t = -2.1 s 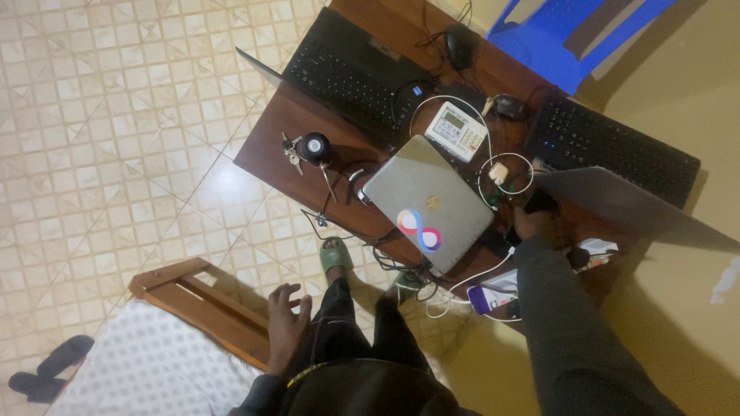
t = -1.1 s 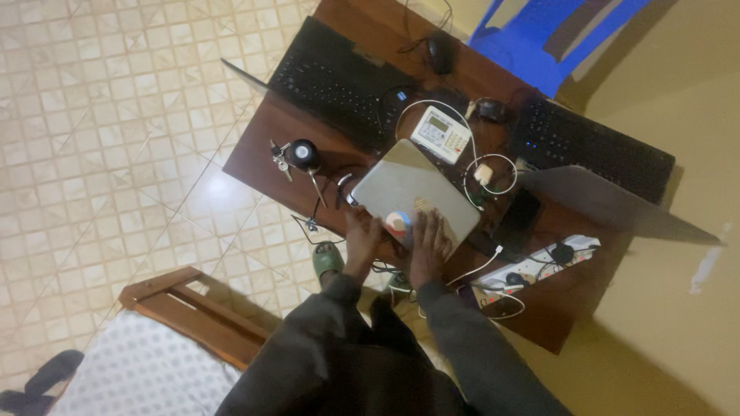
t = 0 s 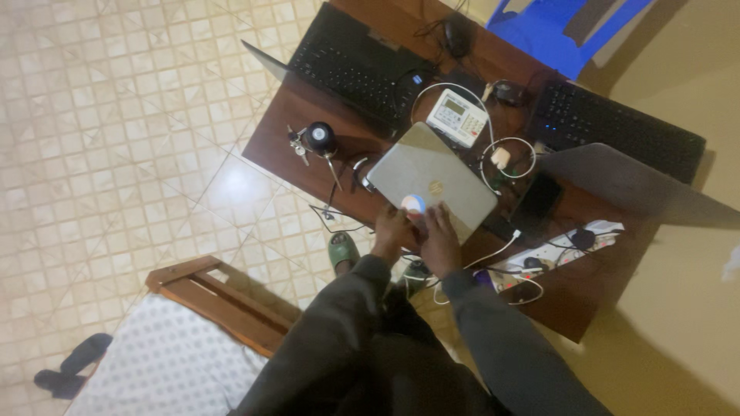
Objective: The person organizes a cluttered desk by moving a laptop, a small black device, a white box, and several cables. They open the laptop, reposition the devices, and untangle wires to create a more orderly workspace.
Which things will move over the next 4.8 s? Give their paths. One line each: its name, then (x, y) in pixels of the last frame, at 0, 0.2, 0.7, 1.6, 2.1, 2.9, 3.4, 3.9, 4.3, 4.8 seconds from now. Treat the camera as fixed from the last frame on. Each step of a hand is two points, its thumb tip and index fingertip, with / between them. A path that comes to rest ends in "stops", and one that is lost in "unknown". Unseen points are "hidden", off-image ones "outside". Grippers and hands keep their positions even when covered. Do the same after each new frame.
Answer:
small black cylindrical device with white base: (320, 138) (320, 138) (320, 138) (383, 194) (434, 264) (392, 289) (393, 295) (347, 279) (288, 249) (324, 220)
white charging cable: (482, 259) (482, 259) (482, 259) (482, 259) (482, 259) (456, 276) (525, 275) (506, 207) (491, 255) (471, 221)
left hand: (404, 209)/(408, 207) (407, 202)/(412, 202) (351, 156)/(354, 163) (365, 219)/(361, 215) (434, 289)/(431, 241) (418, 300)/(393, 274) (415, 304)/(394, 281) (370, 291)/(349, 265) (312, 267)/(290, 238) (348, 238)/(323, 206)
right hand: (426, 232)/(429, 207) (424, 229)/(421, 214) (398, 225)/(400, 211) (363, 214)/(391, 170) (453, 300)/(467, 257) (446, 301)/(437, 302) (544, 288)/(532, 273) (536, 220)/(558, 194) (450, 240)/(486, 217) (495, 225)/(508, 212)

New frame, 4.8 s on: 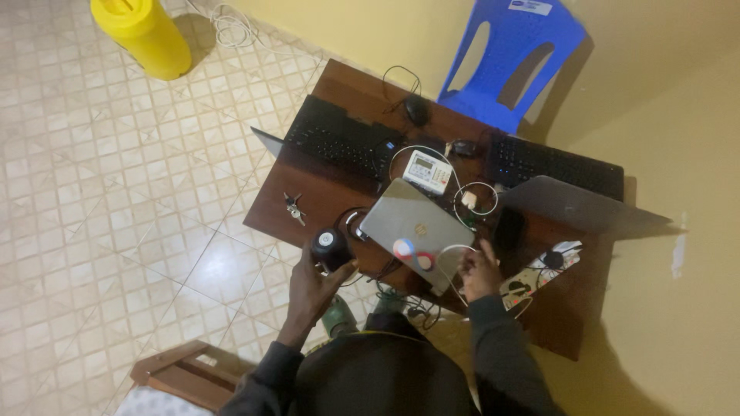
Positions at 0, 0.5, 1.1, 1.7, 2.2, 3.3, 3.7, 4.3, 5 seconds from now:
silver laptop with infinity sticker: (417, 235) (417, 235) (417, 235) (417, 235) (417, 235) (421, 236) (403, 230) (324, 216) (309, 206)
small black cylindrical device with white base: (332, 251) (358, 233) (323, 191) (322, 151) (323, 134) (385, 226) (354, 224) (267, 224) (296, 218)
black laptop: (338, 143) (338, 143) (338, 143) (353, 129) (355, 113) (358, 107) stops
white charging cable: (453, 248) (472, 288) stops
left hand: (354, 264)/(329, 240) (378, 245)/(356, 231) (338, 204)/(322, 181) (337, 165)/(328, 138) (336, 148)/(312, 104) (397, 232)/(386, 218) (362, 227)/(355, 213) (271, 230)/(266, 214) (294, 215)/(299, 212)
right hand: (475, 251)/(483, 239) (495, 234)/(483, 218) (378, 208)/(385, 184) (377, 183)/(380, 181) (365, 183)/(375, 195) (459, 238)/(466, 237) (447, 228)/(450, 224) (381, 210)/(372, 211) (364, 204)/(361, 207)

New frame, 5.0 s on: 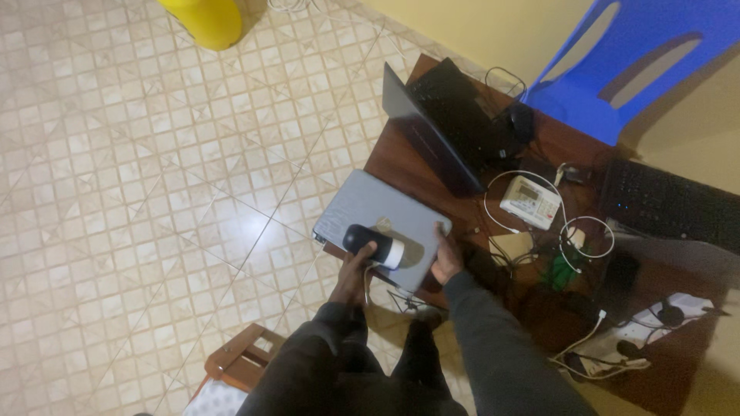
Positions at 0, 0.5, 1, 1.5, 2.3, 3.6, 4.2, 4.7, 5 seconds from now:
silver laptop with infinity sticker: (383, 230) (389, 237) (394, 250) (396, 245) (399, 224) (393, 222) (393, 222) (393, 227) (385, 226)
small black cylindrical device with white base: (372, 246) (370, 240) (373, 232) (335, 252) (347, 235) (343, 228) (346, 226) (357, 227) (350, 228)
left hand: (372, 247)/(372, 237) (371, 238)/(364, 221) (374, 234)/(372, 208) (339, 261)/(339, 244) (349, 234)/(353, 229) (346, 224)/(347, 224) (354, 221)/(348, 219) (365, 231)/(343, 214) (358, 229)/(345, 221)
right hand: (440, 226)/(431, 223) (431, 271)/(428, 255) (423, 269)/(427, 260) (397, 273)/(396, 264) (366, 271)/(374, 264) (408, 293)/(406, 275) (489, 195)/(493, 189) (425, 256)/(442, 240) (430, 265)/(435, 257)

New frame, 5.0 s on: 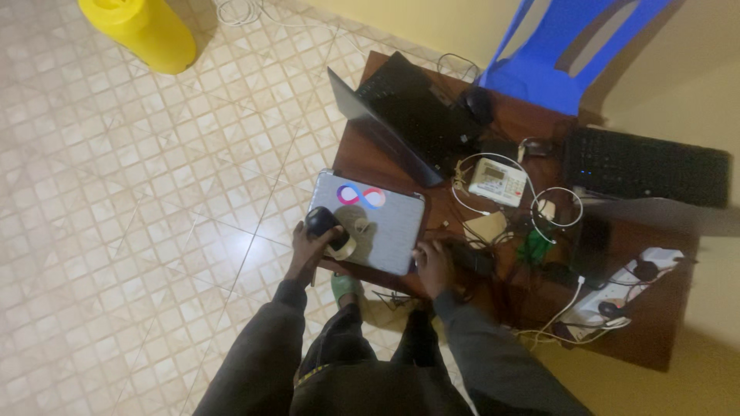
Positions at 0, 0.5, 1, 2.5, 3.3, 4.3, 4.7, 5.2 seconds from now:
small black cylindrical device with white base: (330, 231) (318, 227) (350, 246) (327, 234) (327, 244) (322, 246) (320, 285) (357, 282)
left hand: (337, 231)/(324, 224) (324, 224)/(319, 222) (359, 239)/(337, 234) (337, 233)/(327, 229) (337, 242)/(326, 239) (331, 242)/(327, 236) (342, 297)/(326, 273) (370, 300)/(351, 258)
right hand: (416, 253)/(419, 245) (430, 245)/(431, 226) (431, 249)/(432, 250) (397, 257)/(420, 237) (392, 261)/(418, 239) (396, 266)/(373, 242) (386, 266)/(372, 238) (384, 223)/(371, 214)

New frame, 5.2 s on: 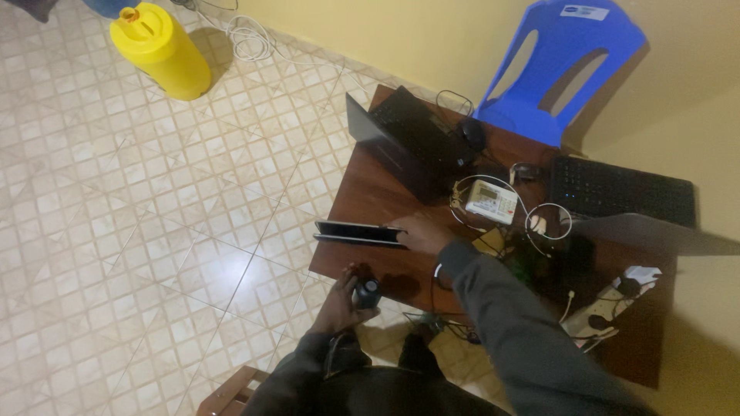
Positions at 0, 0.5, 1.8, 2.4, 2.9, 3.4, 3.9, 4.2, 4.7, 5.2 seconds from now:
silver laptop with infinity sticker: (364, 233) (354, 242) (353, 239) (335, 238) stops
small black cylindrical device with white base: (367, 294) (371, 289) (356, 275) (408, 255) (399, 242) (409, 236) stops
white keypad box: (491, 201) (491, 201) (491, 201) (491, 201) (491, 201) (491, 201) (487, 186) (482, 185) (507, 203) (540, 281)
left hand: (379, 311)/(361, 271) (381, 302)/(366, 267) (373, 284)/(342, 265) (424, 268)/(405, 246) (411, 255)/(387, 231) (461, 298)/(444, 265) (431, 289)/(421, 269) (443, 296)/(443, 281) (460, 266)/(453, 257) (450, 278)/(455, 266)
right hand: (395, 236)/(383, 227) (392, 249)/(376, 232) (408, 207)/(405, 186) (455, 296)/(465, 271) (467, 290)/(458, 266) (472, 222)/(477, 201) (467, 219)/(474, 183) (464, 218)/(473, 185) (478, 234)/(501, 193) (489, 321)/(512, 256)

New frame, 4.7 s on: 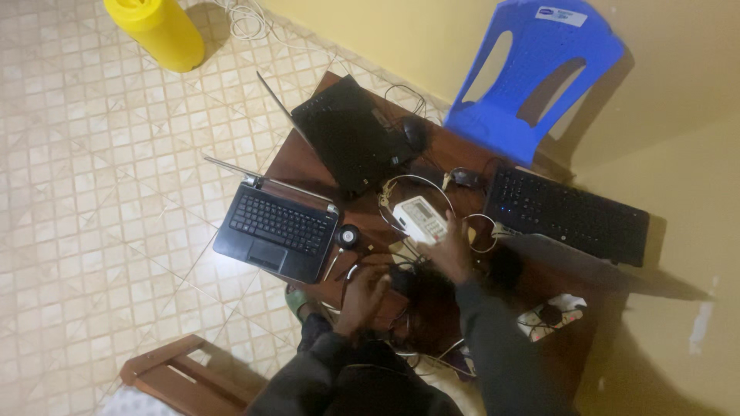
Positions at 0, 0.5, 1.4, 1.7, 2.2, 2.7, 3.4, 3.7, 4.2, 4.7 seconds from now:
white keypad box: (421, 221) (375, 306) (304, 313) (306, 327) (322, 317) (327, 308) (339, 304) (374, 305) (394, 302) (410, 290)
dark rectangular power bank: (405, 281) (404, 280) (403, 279) (386, 281) (389, 276) (400, 277) (425, 283) (429, 298) (427, 308) (422, 307)
left hand: (387, 278)/(384, 267) (341, 289)/(362, 277) (311, 294)/(319, 284) (310, 305)/(315, 291) (319, 299)/(321, 286) (323, 288)/(324, 276) (335, 278)/(353, 268) (356, 267)/(378, 259) (367, 267)/(401, 263) (378, 262)/(402, 258)
right hand: (415, 247)/(450, 208) (381, 339)/(410, 276) (421, 296)/(427, 282) (385, 289)/(397, 266) (398, 290)/(404, 267) (405, 289)/(423, 266) (427, 299)/(446, 268) (415, 306)/(442, 276) (418, 312)/(452, 281) (431, 316)/(456, 280)

